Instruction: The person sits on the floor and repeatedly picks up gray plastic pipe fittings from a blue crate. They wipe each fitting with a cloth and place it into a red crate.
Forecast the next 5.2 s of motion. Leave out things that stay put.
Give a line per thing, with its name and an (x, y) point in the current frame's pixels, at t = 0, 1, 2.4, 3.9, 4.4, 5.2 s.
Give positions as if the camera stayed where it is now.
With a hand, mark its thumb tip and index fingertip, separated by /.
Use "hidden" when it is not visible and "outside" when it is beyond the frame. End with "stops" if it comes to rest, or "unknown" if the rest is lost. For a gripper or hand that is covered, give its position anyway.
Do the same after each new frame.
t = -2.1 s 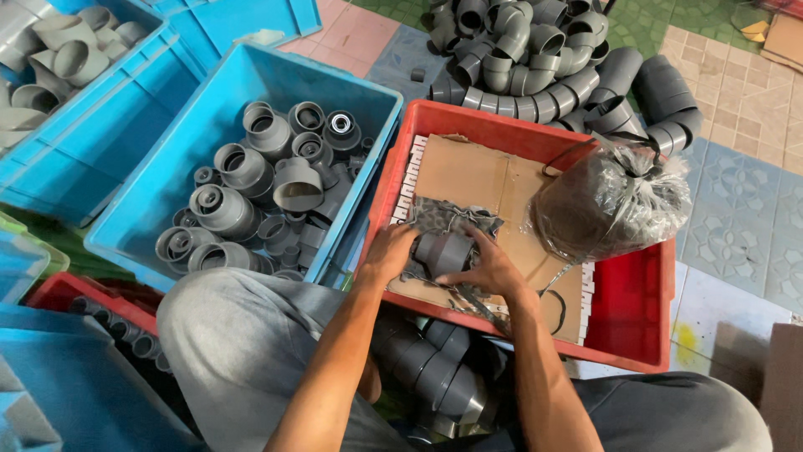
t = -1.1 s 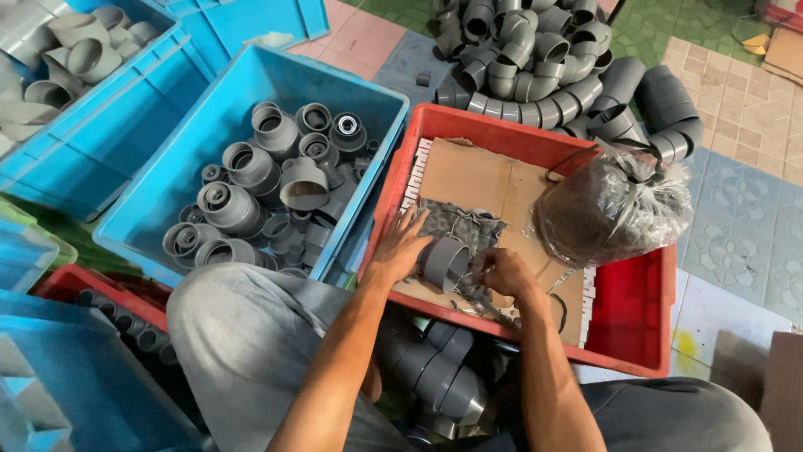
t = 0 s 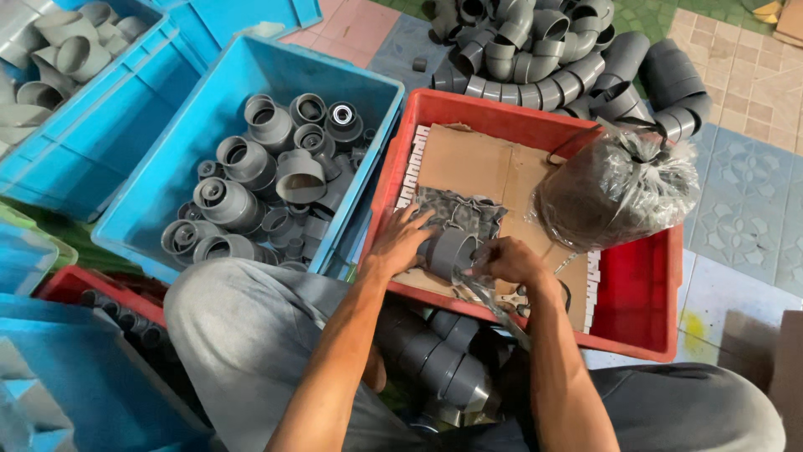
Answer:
gray pipe reducer: (448, 252) (441, 261) (454, 341) stops
long gray plastic strip: (483, 291) (492, 293) (439, 276) (454, 227) (454, 231) (430, 236)
left hand: (421, 262)/(436, 233) (409, 253)/(417, 239) (415, 236)/(420, 233) (443, 239)/(443, 237) (447, 275)/(447, 270) (445, 263)/(429, 271)
right hand: (470, 275)/(474, 261) (469, 272)/(470, 268) (448, 293)/(438, 287) (434, 247)/(444, 270) (442, 213)/(440, 245) (441, 214)/(447, 225)

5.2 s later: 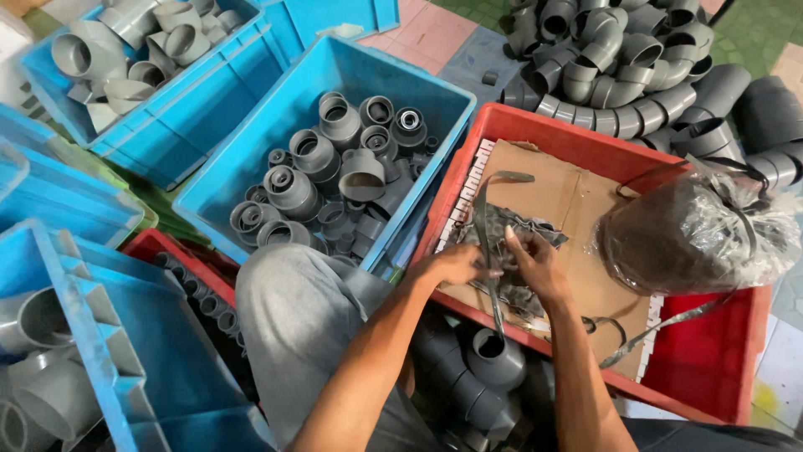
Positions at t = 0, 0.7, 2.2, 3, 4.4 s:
long gray plastic strip: (486, 251) (502, 247) (452, 263) stops
light gray pipe reducer: (361, 176) (361, 176) (329, 200) (304, 202) (304, 202)
left hand: (498, 281)/(478, 286) (487, 250)/(474, 267) (379, 196)/(376, 204) (404, 198)/(379, 168) (382, 215)/(383, 202)
right hand: (500, 231)/(504, 242) (498, 249)/(497, 260) (427, 131)/(422, 145) (392, 125)/(383, 169) (395, 194)/(402, 193)

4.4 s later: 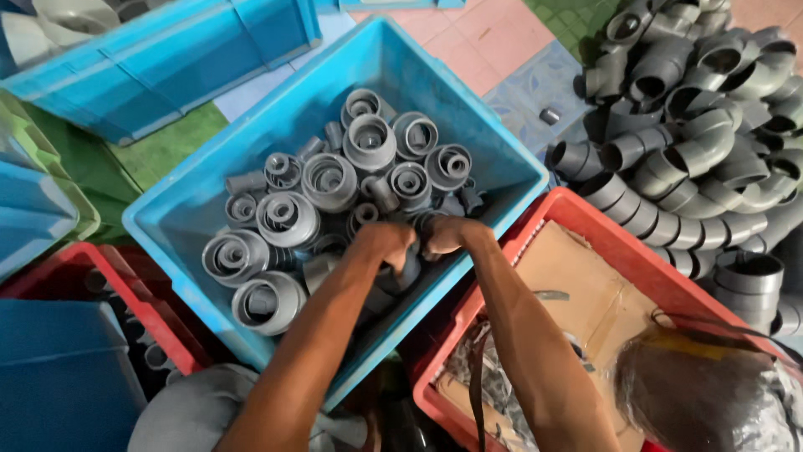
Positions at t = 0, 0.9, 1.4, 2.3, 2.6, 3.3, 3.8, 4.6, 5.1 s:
large dark gray pipe fitting: hidden (413, 234) (419, 239) (421, 193) (434, 183) (480, 196) stops
left hand: (399, 275)/(402, 253) (386, 297)/(371, 307) (376, 287)/(374, 293) (378, 250)/(367, 253) (386, 221)/(387, 222) (411, 179)/(403, 157) (415, 187)/(412, 170) (406, 203)/(407, 218) (377, 241)/(380, 249)
right hand: (421, 255)/(425, 244) (401, 259)/(431, 208) (377, 296)/(384, 283) (435, 165)/(462, 175) (415, 193)/(455, 179) (411, 160)/(413, 169) (434, 147)/(438, 136) (434, 189)/(429, 192) (381, 234)/(394, 228)

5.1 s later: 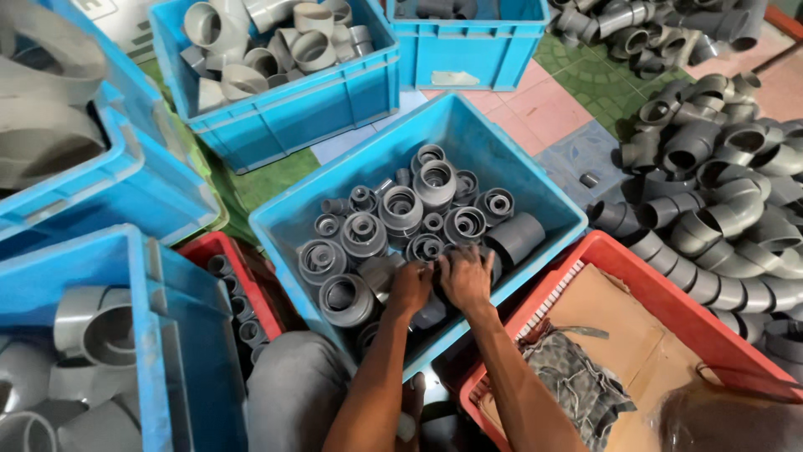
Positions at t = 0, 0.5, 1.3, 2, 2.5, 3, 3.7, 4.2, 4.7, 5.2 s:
small gray pipe reducer: hidden hidden hidden hidden hidden hidden hidden hidden (330, 228) (361, 232)
stack of nested gray reducers: (400, 208) (400, 208) (400, 208) (399, 197) (481, 236) (489, 243) stops
left hand: (430, 264)/(430, 273) (345, 199)/(351, 202) (335, 237)/(323, 220) (363, 213)/(337, 188) (440, 259)/(425, 254) (344, 242)/(330, 240) (331, 236)/(330, 237) (338, 241)/(330, 233) (336, 235)/(314, 228) (374, 225)/(357, 220)
right hand: (436, 255)/(446, 254) (382, 192)/(380, 206) (364, 211)/(366, 193) (403, 189)/(420, 174) (457, 239)/(479, 207) (354, 224)/(367, 216) (358, 204)/(356, 198) (361, 224)/(368, 211) (343, 229)/(341, 199) (363, 264)/(366, 216)

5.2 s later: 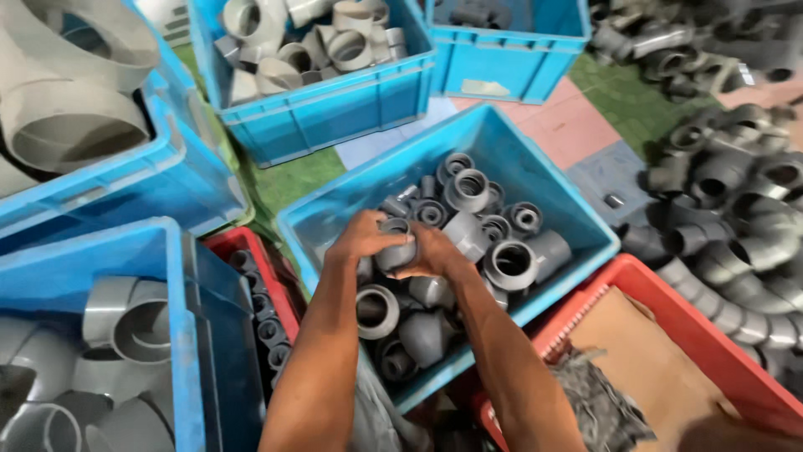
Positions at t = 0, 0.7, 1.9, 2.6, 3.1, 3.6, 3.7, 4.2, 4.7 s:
gray patterned cloth: (596, 402) (596, 402) (596, 402) (596, 402) (596, 402) (596, 402) (583, 411) (663, 436) (591, 405)
long gray plastic strip: hidden (518, 444) (518, 444) (520, 450) outside outside outside outside outside
small gray pipe reducer: (395, 245) (498, 308) (579, 394) (586, 416) (558, 413) (573, 407) (573, 407) (567, 406) (553, 404)
left hand: (411, 240)/(391, 233) (504, 328)/(491, 279) (612, 408)/(589, 363) (610, 438)/(586, 387) (576, 398)/(536, 364) (592, 421)/(536, 375) (605, 443)/(542, 386) (583, 444)/(541, 385) (582, 440)/(557, 397)
right hand: (395, 278)/(400, 228) (481, 342)/(502, 300) (543, 413)/(543, 399) (550, 414)/(548, 411) (594, 423)/(577, 422) outside (606, 441)/(621, 451) outside (590, 451)/(598, 426)

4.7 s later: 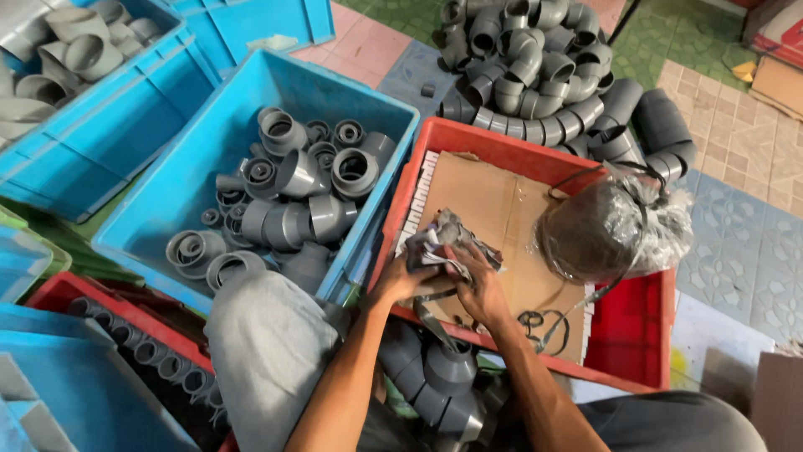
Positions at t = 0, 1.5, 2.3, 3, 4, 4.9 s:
gray patterned cloth: (452, 244) (454, 238) (453, 241) (444, 240) (471, 252) (448, 248)
small gray pipe reducer: (420, 257) (430, 264) (424, 255) (421, 263) (434, 267) (424, 269)
left hand: (446, 267)/(425, 253) (431, 283)/(414, 266) (439, 258)/(402, 255) (447, 265)/(413, 264) (437, 260)/(415, 247) (427, 267)/(412, 256)
right hand: (445, 268)/(444, 247) (442, 258)/(443, 242) (454, 254)/(459, 243) (437, 258)/(442, 236) (466, 267)/(475, 262) (444, 269)/(449, 251)

